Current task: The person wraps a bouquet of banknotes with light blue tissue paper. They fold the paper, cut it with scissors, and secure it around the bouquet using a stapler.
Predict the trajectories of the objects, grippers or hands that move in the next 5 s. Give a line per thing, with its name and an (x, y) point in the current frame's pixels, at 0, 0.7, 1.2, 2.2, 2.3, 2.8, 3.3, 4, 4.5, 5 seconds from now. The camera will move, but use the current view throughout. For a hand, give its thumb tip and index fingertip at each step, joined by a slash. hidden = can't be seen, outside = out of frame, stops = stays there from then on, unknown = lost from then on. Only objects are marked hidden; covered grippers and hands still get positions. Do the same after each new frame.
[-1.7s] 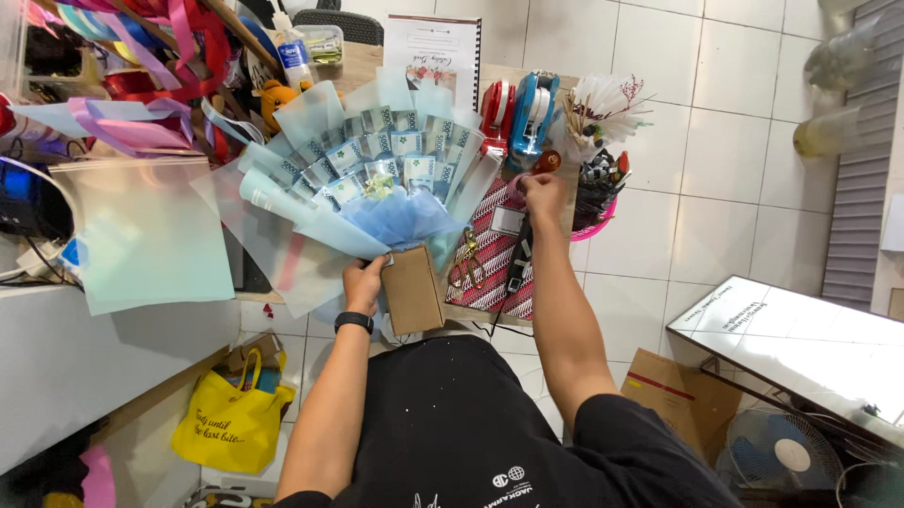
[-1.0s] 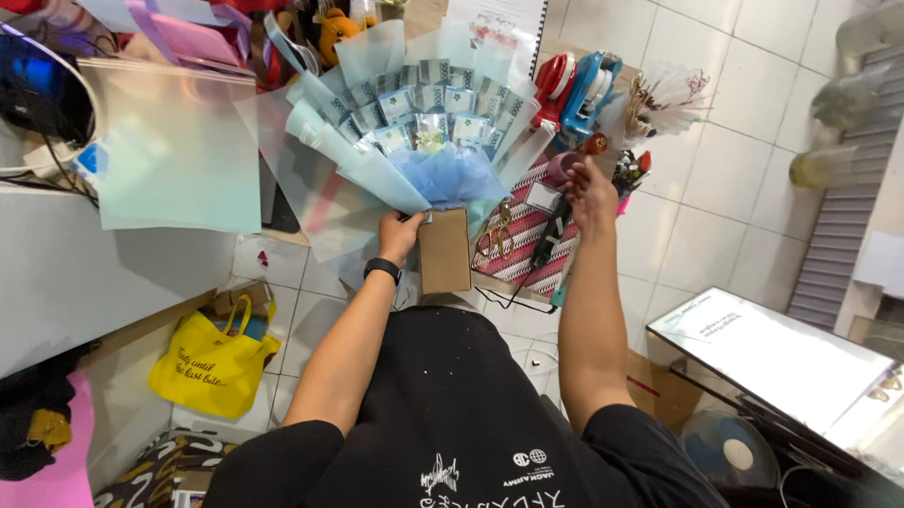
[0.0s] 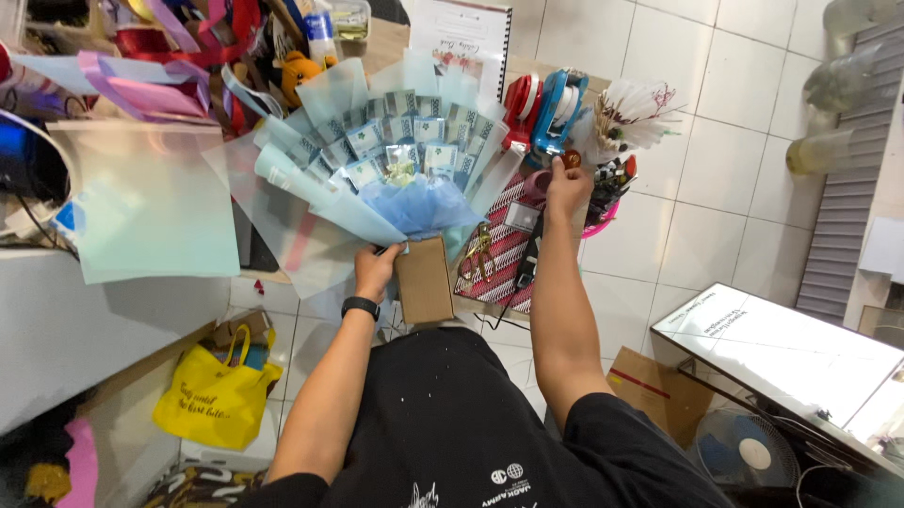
left hand: (406, 242)/(391, 243) (405, 244)/(393, 241) (411, 241)/(399, 237) (392, 251)/(374, 240) (395, 247)/(375, 241) (401, 244)/(368, 240) (401, 241)/(376, 238) (400, 233)/(386, 232) (403, 239)/(393, 235) (400, 232)/(385, 234)
right hand: (559, 158)/(558, 180) (563, 165)/(562, 170) (418, 257)/(445, 258) (399, 261)/(419, 262) (405, 263)/(422, 263) (417, 242)/(447, 232) (404, 244)/(414, 249) (408, 231)/(413, 239) (402, 235)/(422, 235) (414, 235)/(435, 233)

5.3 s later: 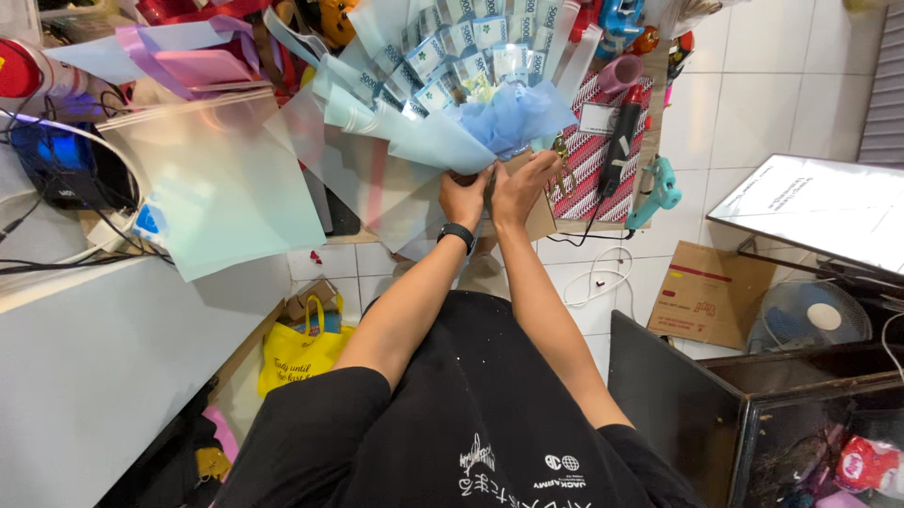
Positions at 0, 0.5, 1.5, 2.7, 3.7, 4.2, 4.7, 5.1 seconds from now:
right hand: (496, 164)/(530, 157) (546, 162)/(563, 168) (500, 161)/(512, 160) (523, 144)/(536, 144) (534, 140)/(533, 146) (528, 148)/(531, 144) (633, 22)/(634, 22) (625, 14)/(624, 21)

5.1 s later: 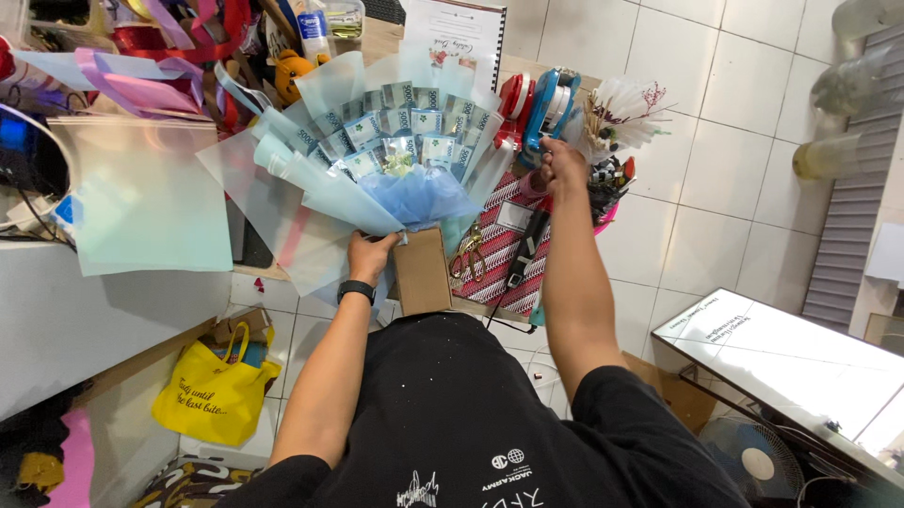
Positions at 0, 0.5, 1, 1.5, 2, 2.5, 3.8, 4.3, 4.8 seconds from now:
banknote bouquet in light blue wrapping with cardboard base: (398, 176) (402, 179) (402, 173) (400, 182) (391, 187) (371, 191) (389, 187) (397, 187) (398, 188)
left hand: (400, 232)/(372, 230) (404, 230)/(365, 230) (402, 231)/(367, 227) (403, 237)/(383, 241) (401, 240)/(389, 237) (376, 255)/(374, 247) (393, 235)/(395, 237) stops
right hand: (546, 136)/(546, 141) (543, 147)/(542, 160) (547, 163)/(547, 164) (476, 225)/(471, 214) (390, 248)/(393, 234) (389, 245)/(382, 237) (393, 240)/(399, 241) stops

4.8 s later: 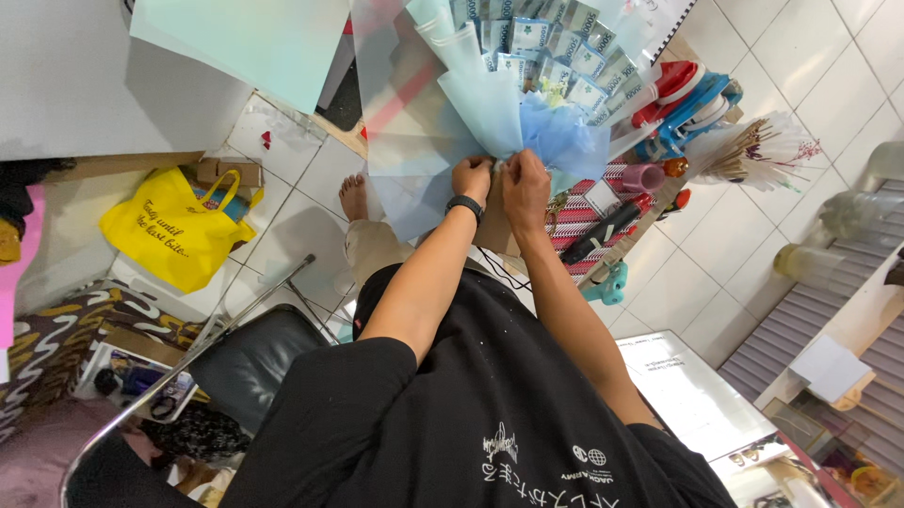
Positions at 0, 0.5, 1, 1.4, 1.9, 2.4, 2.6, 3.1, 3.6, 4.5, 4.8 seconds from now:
banknote bouquet in light blue wrapping with cardboard base: (530, 113) (536, 116) (563, 113) (574, 98) (577, 73) (576, 64) (578, 60) (585, 64) (577, 73) (608, 89) (628, 98)
left hand: (490, 160)/(486, 159) (490, 156)/(487, 155) (525, 164)/(516, 159) (525, 157)/(511, 141) (511, 125)/(515, 122) (502, 118)/(503, 112) (498, 117)/(505, 111) (517, 125)/(501, 117) (549, 160)/(504, 143) (585, 173)/(534, 145) (590, 194)/(523, 136)
right hand: (500, 167)/(513, 172) (533, 185)/(551, 180) (574, 209)/(579, 190) (571, 200)/(574, 170) (568, 188)/(585, 163) (554, 181)/(580, 156) (558, 180)/(579, 156) (569, 185)/(583, 159) (571, 196)/(582, 159) (558, 189)/(557, 166) (537, 184)/(531, 168)

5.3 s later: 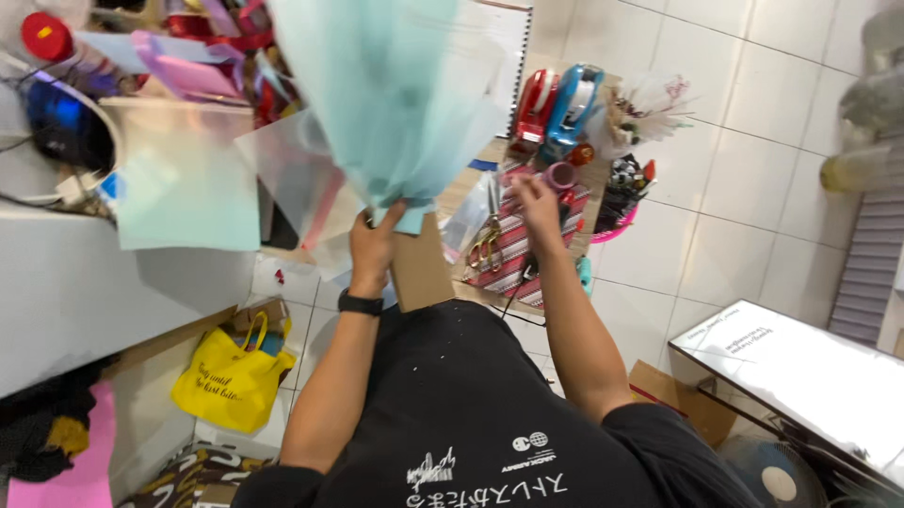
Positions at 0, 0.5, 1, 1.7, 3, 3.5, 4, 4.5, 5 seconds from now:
banknote bouquet in light blue wrapping with cardboard base: (393, 127) (415, 129) (419, 126) (410, 131) (443, 137) (440, 124) (424, 111) (411, 116) (426, 117)
left hand: (406, 200)/(378, 203) (435, 189)/(388, 198) (424, 192)/(405, 192) (420, 194)/(397, 200) (442, 200)/(415, 202) (425, 203)/(398, 202) (419, 190)/(385, 192) (409, 185)/(395, 183) (436, 194)/(410, 174)
right hand: (513, 179)/(511, 175) (562, 133)/(561, 138) (561, 158)/(562, 165) (574, 140)/(561, 161) (449, 232)/(432, 200) (446, 207)/(444, 205) (433, 193)/(442, 197) (426, 188)/(456, 206) (438, 186)/(472, 210)

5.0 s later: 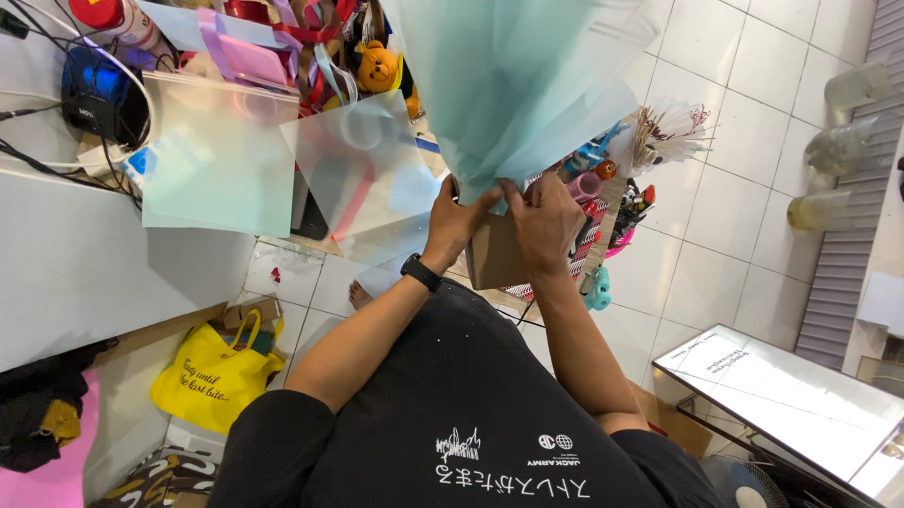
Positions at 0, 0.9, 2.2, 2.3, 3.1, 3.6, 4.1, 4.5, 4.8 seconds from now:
banknote bouquet in light blue wrapping with cardboard base: (501, 113) (509, 110) (533, 124) (536, 123) (537, 127) (523, 152) (512, 180) (504, 185) (525, 170)
left hand: (506, 185)/(468, 168) (487, 180)/(468, 183) (511, 203)/(470, 187) (518, 208)/(472, 189) (501, 197)/(470, 190) (523, 206)/(517, 177) (518, 181)/(502, 178) (494, 179)/(475, 159) (410, 183)/(426, 202)
right hand: (504, 179)/(537, 203) (489, 190)/(524, 212) (522, 200)/(529, 202) (523, 200)/(530, 191) (513, 217)/(536, 194) (505, 224)/(543, 209) (520, 248)/(567, 221) (513, 256)/(559, 226) (534, 239)/(570, 224)

